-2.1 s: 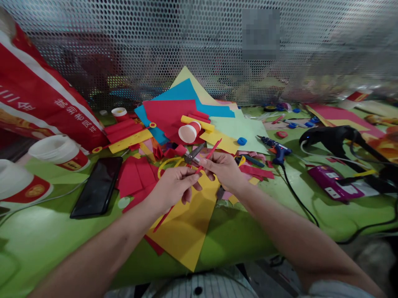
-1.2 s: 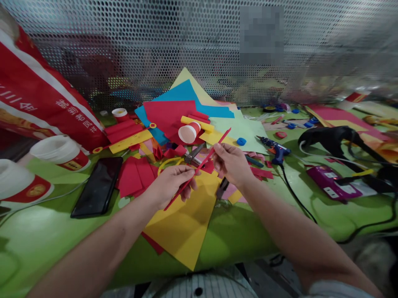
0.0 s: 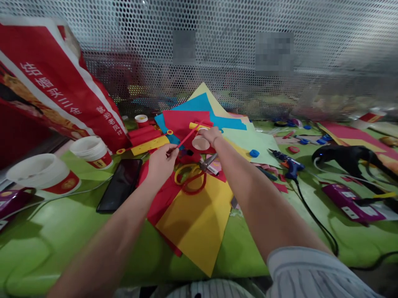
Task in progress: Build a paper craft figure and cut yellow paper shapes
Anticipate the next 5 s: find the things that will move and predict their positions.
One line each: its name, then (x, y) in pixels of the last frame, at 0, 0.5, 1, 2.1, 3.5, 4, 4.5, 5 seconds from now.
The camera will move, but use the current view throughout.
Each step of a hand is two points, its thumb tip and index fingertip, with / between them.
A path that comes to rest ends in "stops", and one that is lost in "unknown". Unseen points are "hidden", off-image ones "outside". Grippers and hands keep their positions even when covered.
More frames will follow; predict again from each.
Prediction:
thin red paper stick: (185, 138) (201, 124) (221, 145) (221, 155) (222, 153) (224, 154) (229, 162) (233, 162)
paper cup figure with red and yellow rolls: (201, 134) (208, 126) (219, 154) (220, 159) (220, 160) (222, 161) (229, 165) (232, 165)
left hand: (177, 151)/(179, 150) (176, 146)/(180, 140) (194, 158)/(196, 155) (197, 162)/(197, 163) (198, 164)/(196, 164) (199, 164)/(197, 171) (203, 170)/(202, 162) (211, 168)/(208, 168)
right hand: (197, 131)/(205, 128) (210, 141)/(223, 120) (222, 175)/(236, 149) (221, 179)/(233, 152) (217, 184)/(224, 166) (219, 184)/(225, 166) (241, 167)/(240, 154) (241, 167)/(239, 153)

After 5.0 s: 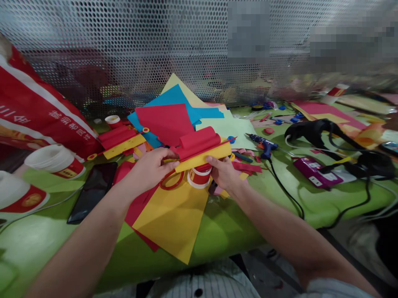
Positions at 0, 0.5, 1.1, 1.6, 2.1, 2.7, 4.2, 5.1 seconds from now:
right hand: (206, 157)/(208, 143) (209, 156)/(209, 141) (209, 155)/(210, 142) (209, 156)/(209, 142) (210, 155)/(211, 143) (209, 153)/(212, 144) (231, 144)/(216, 141) (263, 130)/(262, 130)

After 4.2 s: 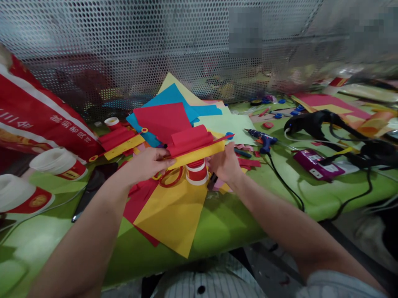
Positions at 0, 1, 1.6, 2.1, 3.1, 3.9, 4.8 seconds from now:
thin red paper stick: (197, 148) (199, 146) (202, 121) (200, 115) (199, 116) (201, 115) (202, 114)
blue hot glue gun: (262, 139) (262, 139) (277, 132) (292, 124) (211, 185) (206, 184) (212, 182)
left hand: (177, 162)/(171, 171) (179, 164)/(173, 154) (177, 155)/(172, 154) (183, 158)/(177, 151) (177, 152)/(171, 162) stops
right hand: (226, 139)/(213, 137) (260, 125)/(260, 124) unknown

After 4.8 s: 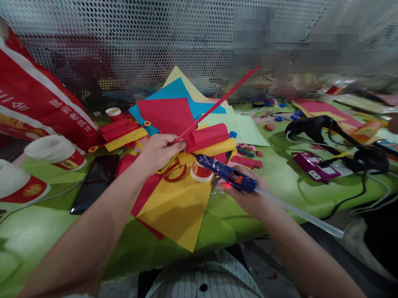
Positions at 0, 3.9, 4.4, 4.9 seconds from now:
thin red paper stick: (215, 107) (213, 110) (211, 115) (231, 147)
paper cup figure with red and yellow rolls: (205, 150) (205, 148) (205, 148) (208, 158)
blue hot glue gun: (228, 174) (265, 127) (259, 144) (259, 144)
left hand: (186, 145)/(179, 155) (183, 145)/(178, 153) (179, 145)/(173, 140) (168, 176)/(162, 175)
right hand: (217, 182)/(225, 180) (259, 124)/(260, 132) (242, 122)/(242, 120) (241, 163)/(224, 139)

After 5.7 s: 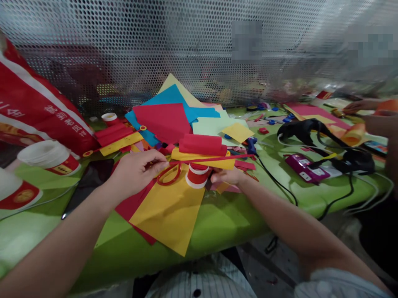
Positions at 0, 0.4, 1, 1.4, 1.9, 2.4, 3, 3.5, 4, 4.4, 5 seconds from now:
thin red paper stick: (210, 159) (202, 153) (200, 153) (200, 155) (199, 155) (197, 157) (198, 155) (198, 155) (199, 155) (201, 156) (202, 155)
left hand: (166, 164)/(164, 168) (168, 159)/(166, 163) (170, 157)/(167, 162) (173, 159)/(169, 163) (172, 158)/(169, 162) (164, 157)/(168, 156) (166, 156)/(173, 155) stops
right hand: (210, 181)/(201, 169) (213, 163)/(206, 148) (212, 160)/(210, 153) (211, 162)/(207, 151) stops

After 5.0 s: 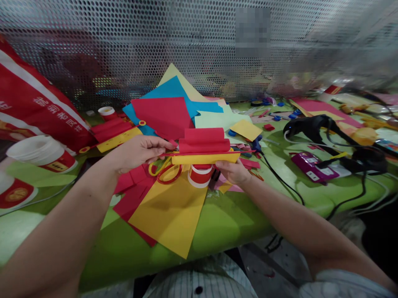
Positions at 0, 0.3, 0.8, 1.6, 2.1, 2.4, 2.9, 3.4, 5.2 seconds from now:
left hand: (165, 153)/(175, 150) (167, 153)/(175, 150) (167, 153)/(174, 152) (170, 151)/(173, 152) (169, 151)/(174, 150) (168, 151)/(174, 151) (162, 139)/(169, 147) (166, 162)/(170, 155) unknown
right hand: (214, 163)/(208, 149) (214, 164)/(209, 149) (214, 164)/(208, 149) (213, 161)/(211, 146) (212, 162)/(211, 145) (213, 162)/(211, 145) (214, 161)/(210, 146) (214, 162)/(207, 148) (226, 185)/(211, 161)

